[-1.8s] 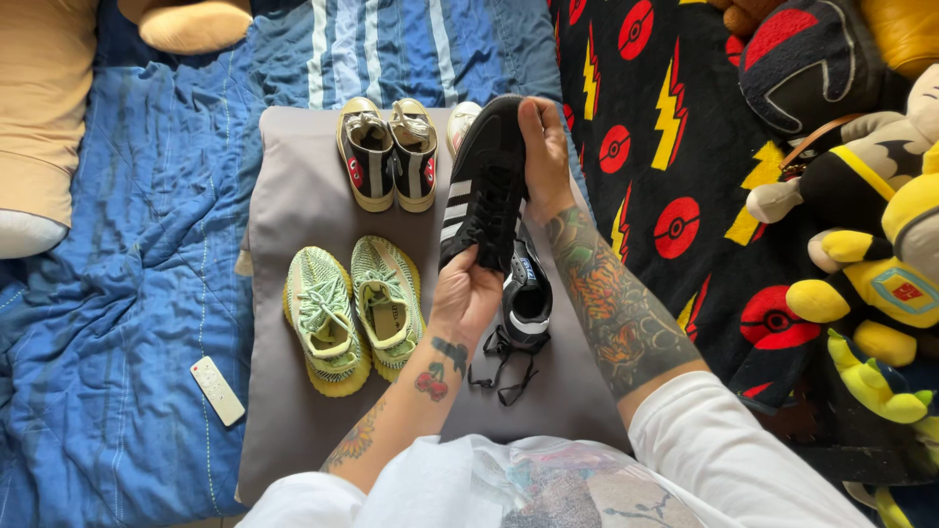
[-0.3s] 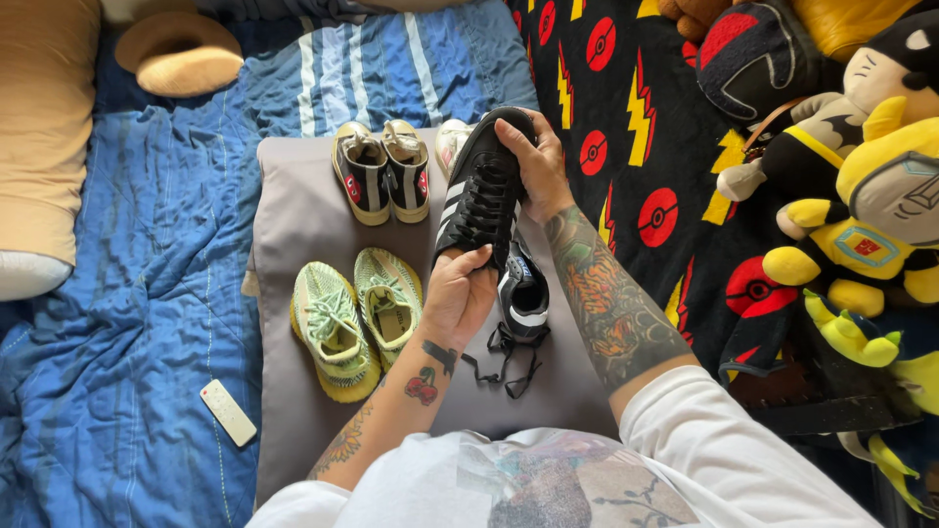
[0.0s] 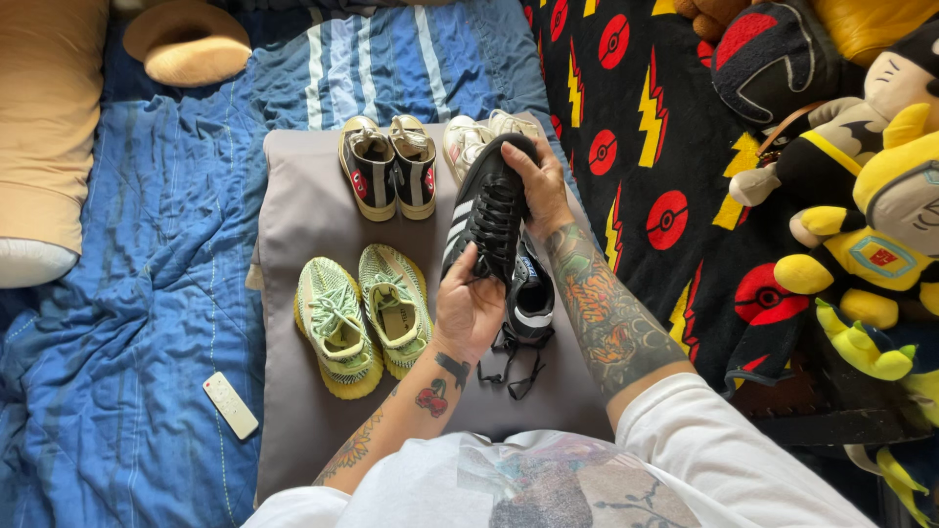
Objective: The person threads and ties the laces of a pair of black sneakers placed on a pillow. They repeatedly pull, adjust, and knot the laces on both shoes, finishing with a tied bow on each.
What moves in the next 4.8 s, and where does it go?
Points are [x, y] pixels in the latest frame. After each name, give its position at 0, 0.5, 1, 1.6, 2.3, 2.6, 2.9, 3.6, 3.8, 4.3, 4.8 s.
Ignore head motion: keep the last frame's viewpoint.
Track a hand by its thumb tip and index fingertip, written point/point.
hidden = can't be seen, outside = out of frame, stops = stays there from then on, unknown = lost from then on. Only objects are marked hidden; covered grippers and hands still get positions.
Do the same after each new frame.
black sneaker with white stripes, laced: [490, 214] [457, 240] [465, 271] [516, 262] [522, 257] stops
black sneaker with white stripes and blue tongue label: [531, 286] [531, 286] [518, 260] [575, 205] [461, 231] [459, 231] [467, 246] stops
black shoelace: [514, 365] [514, 365] [514, 365] [514, 365] [514, 365] [514, 365] [504, 361] [470, 212] [472, 199] [489, 204] [467, 197]
left hand: [469, 247]/[488, 235] [445, 250]/[459, 244] [467, 269]/[478, 268] [526, 254]/[541, 266] [466, 292]/[450, 287] [455, 287]/[444, 274] [470, 371]/[482, 357] [432, 177]/[437, 182] [468, 180]/[466, 177] [375, 149]/[377, 153] [414, 206]/[428, 194]
right hand: [507, 146]/[506, 138] [500, 181]/[497, 172] [534, 292]/[548, 267] [596, 272]/[592, 253] [487, 283]/[485, 266] [504, 276]/[499, 275] [515, 365]/[499, 341] [482, 226]/[482, 217] [476, 192]/[464, 176] [534, 210]/[527, 220] [516, 199]/[512, 204]

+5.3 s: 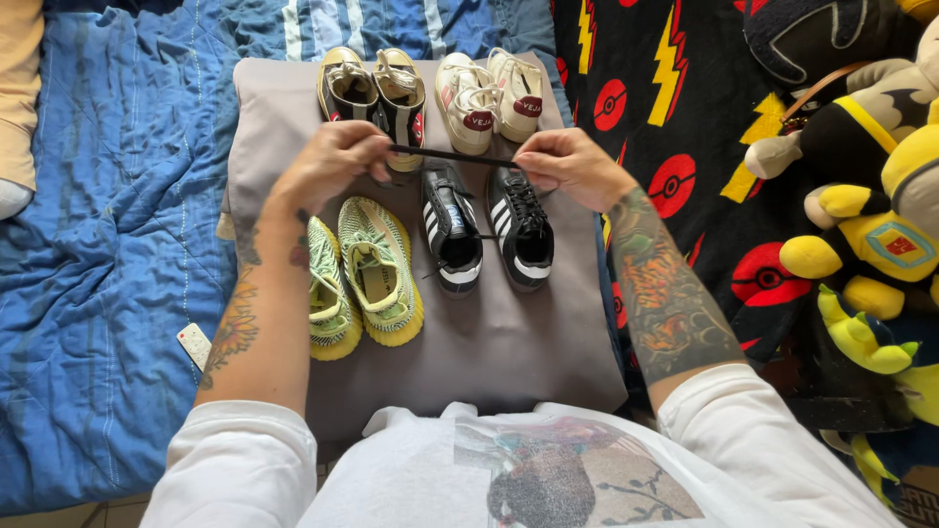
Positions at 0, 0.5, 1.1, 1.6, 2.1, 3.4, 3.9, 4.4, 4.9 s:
black sneaker with white stripes and blue tongue label: [452, 226] [452, 226] [447, 223] [456, 243] [453, 252] stops
black shoelace: [452, 155] [482, 139] [533, 210] hidden hidden [484, 182] [470, 196] [458, 197] [462, 194]
left hand: [387, 140]/[394, 149] [472, 160]/[484, 168] [457, 273]/[461, 263] [448, 282]/[449, 229] [448, 263]/[457, 242] [455, 193]/[459, 208] [467, 197]/[466, 214] [421, 188]/[425, 195] [463, 199]/[461, 207]
right hand: [520, 154]/[516, 161] [501, 50]/[495, 42] [553, 83]/[550, 90] [477, 268]/[486, 252] [471, 265]/[463, 238] [534, 183]/[534, 196] [481, 199]/[477, 200] [491, 215]/[492, 217] [463, 202]/[463, 203]

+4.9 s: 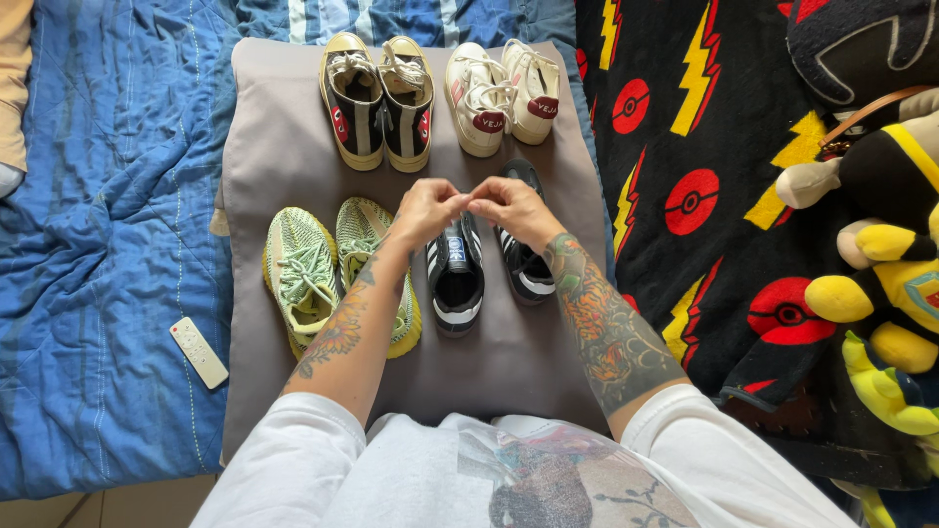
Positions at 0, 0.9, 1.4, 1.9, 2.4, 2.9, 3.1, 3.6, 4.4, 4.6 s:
black shoelace: [468, 208] [478, 221] [466, 221] [458, 224] [426, 212] [438, 200] [440, 189] [456, 227] [445, 227] [447, 227]
left hand: [468, 200]/[465, 208] [467, 235]/[468, 231] [466, 237]/[463, 228] [458, 232]/[453, 231] [402, 214]/[396, 209] [417, 188]/[409, 188] [433, 180]/[426, 182] [449, 233]/[437, 223] [435, 233]/[440, 226] [437, 233]/[441, 227]
right hand: [467, 205]/[468, 205] [485, 217]/[486, 214] [471, 220]/[473, 215] [470, 244]/[485, 230] [482, 246]/[492, 236] [452, 202]/[443, 190] [448, 191]/[442, 192] [460, 227]/[462, 225] [451, 229]/[454, 229] [452, 226]/[453, 227]

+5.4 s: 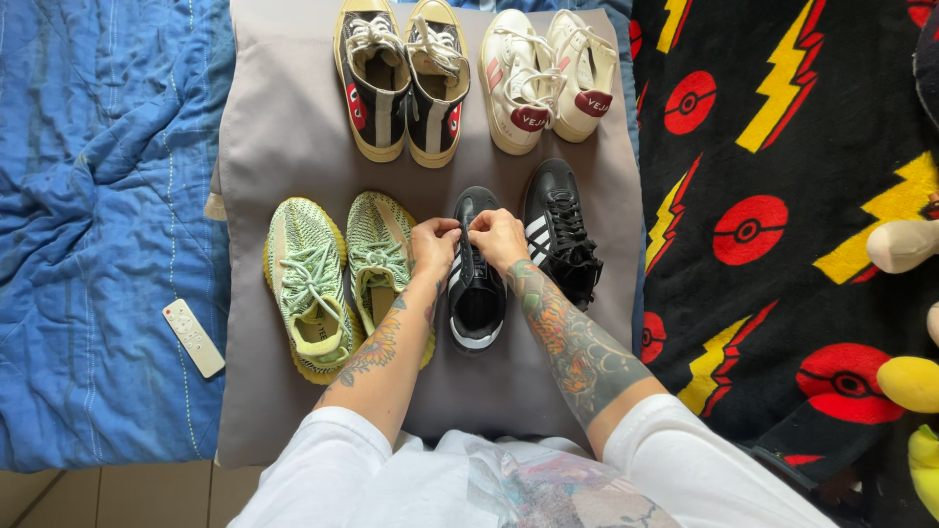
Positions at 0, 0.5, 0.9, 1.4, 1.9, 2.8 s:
black shoelace: [465, 230] [466, 231] [466, 227] [428, 193] [480, 226] [478, 231]
left hand: [459, 231]/[458, 224] [461, 231]/[458, 225] [459, 225]/[455, 227] [305, 120]/[310, 122] [439, 205]/[448, 196] [429, 204]/[420, 211]
right hand: [468, 234]/[474, 231] [470, 232]/[470, 230] [467, 232]/[471, 230] [487, 253]/[526, 210] [510, 220]/[509, 218] [521, 231]/[526, 237]

